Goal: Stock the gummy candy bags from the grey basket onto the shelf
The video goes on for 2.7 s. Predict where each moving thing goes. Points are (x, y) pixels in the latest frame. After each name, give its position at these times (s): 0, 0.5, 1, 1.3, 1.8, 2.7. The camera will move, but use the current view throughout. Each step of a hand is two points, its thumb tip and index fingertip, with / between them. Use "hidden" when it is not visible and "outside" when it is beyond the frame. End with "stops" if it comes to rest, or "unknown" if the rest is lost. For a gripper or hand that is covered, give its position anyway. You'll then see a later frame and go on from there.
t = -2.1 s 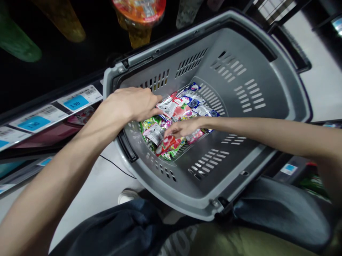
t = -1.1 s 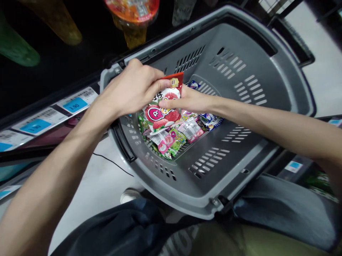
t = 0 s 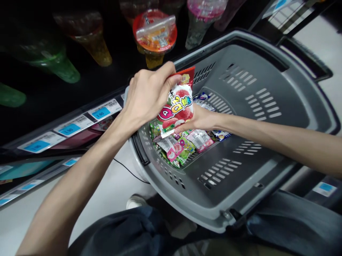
red QQ gummy candy bag: (176, 104) (177, 130) (179, 96) (178, 97) (178, 98) (177, 100)
left hand: (183, 77)/(176, 83) (172, 54)/(166, 81) (175, 79)/(173, 80) (171, 78)/(173, 80) (168, 82)/(171, 79) (165, 84)/(173, 82)
right hand: (174, 134)/(166, 115) (190, 138)/(188, 134) (181, 125)/(172, 110) (180, 125)/(172, 111) (180, 125)/(171, 110) (180, 128)/(170, 114)

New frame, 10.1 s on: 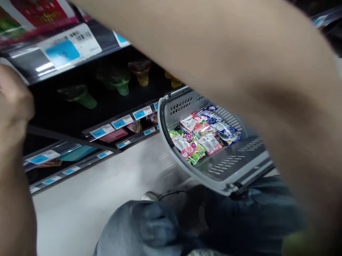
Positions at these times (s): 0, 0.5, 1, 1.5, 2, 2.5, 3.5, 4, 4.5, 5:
blue QQ gummy candy bag: (208, 114) (208, 114) (208, 114) (208, 114) (213, 113) (211, 94) (219, 86) stops

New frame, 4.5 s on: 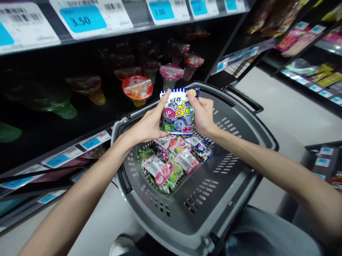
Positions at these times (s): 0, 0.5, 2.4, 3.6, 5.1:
blue QQ gummy candy bag: (179, 112) (179, 112) (173, 119) (178, 107) (179, 110)
left hand: (176, 136)/(171, 88) (176, 136)/(170, 89) (173, 136)/(168, 98) (171, 134)/(177, 99) (172, 123)/(173, 116)

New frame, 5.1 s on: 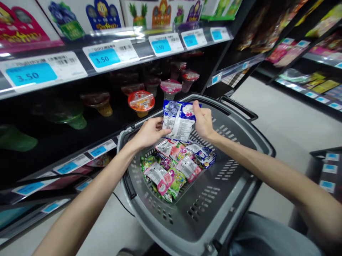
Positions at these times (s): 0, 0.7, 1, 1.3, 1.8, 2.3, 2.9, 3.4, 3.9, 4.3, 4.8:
blue QQ gummy candy bag: (179, 120) (179, 122) (179, 122) (179, 122) (179, 122) (179, 123) (179, 123) (179, 123) (184, 115) (171, 107) (174, 111)
left hand: (173, 131)/(174, 125) (173, 134)/(174, 126) (173, 138)/(175, 126) (173, 140)/(175, 127) (173, 140)/(175, 128) (173, 140)/(175, 128) (173, 140)/(175, 128) (173, 140)/(175, 128) (179, 138)/(182, 112) (172, 112)/(172, 107) (165, 109)/(172, 109)
right hand: (197, 102)/(199, 121) (194, 104)/(198, 122) (195, 102)/(197, 120) (195, 101)/(196, 119) (194, 101)/(196, 120) (195, 101)/(196, 119) (194, 101)/(196, 119) (194, 101)/(196, 119) (200, 94)/(191, 109) (186, 106)/(187, 99) (185, 105)/(188, 103)

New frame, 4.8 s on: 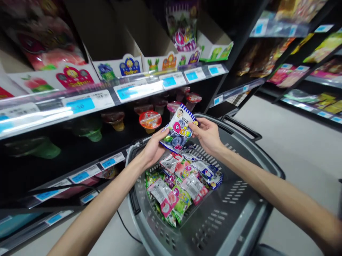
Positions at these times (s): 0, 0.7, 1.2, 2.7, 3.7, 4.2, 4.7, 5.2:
blue QQ gummy candy bag: (180, 129) (180, 134) (178, 132) (107, 35) hidden hidden hidden hidden
left hand: (171, 128)/(177, 127) (177, 141)/(178, 135) (176, 140)/(174, 132) (171, 142)/(174, 133) (174, 150)/(178, 136) (174, 148)/(180, 138) (169, 156)/(174, 153) (168, 158)/(171, 156)
right hand: (189, 125)/(192, 122) (188, 127)/(193, 121) (180, 141)/(178, 129) (115, 61)/(114, 28) unknown

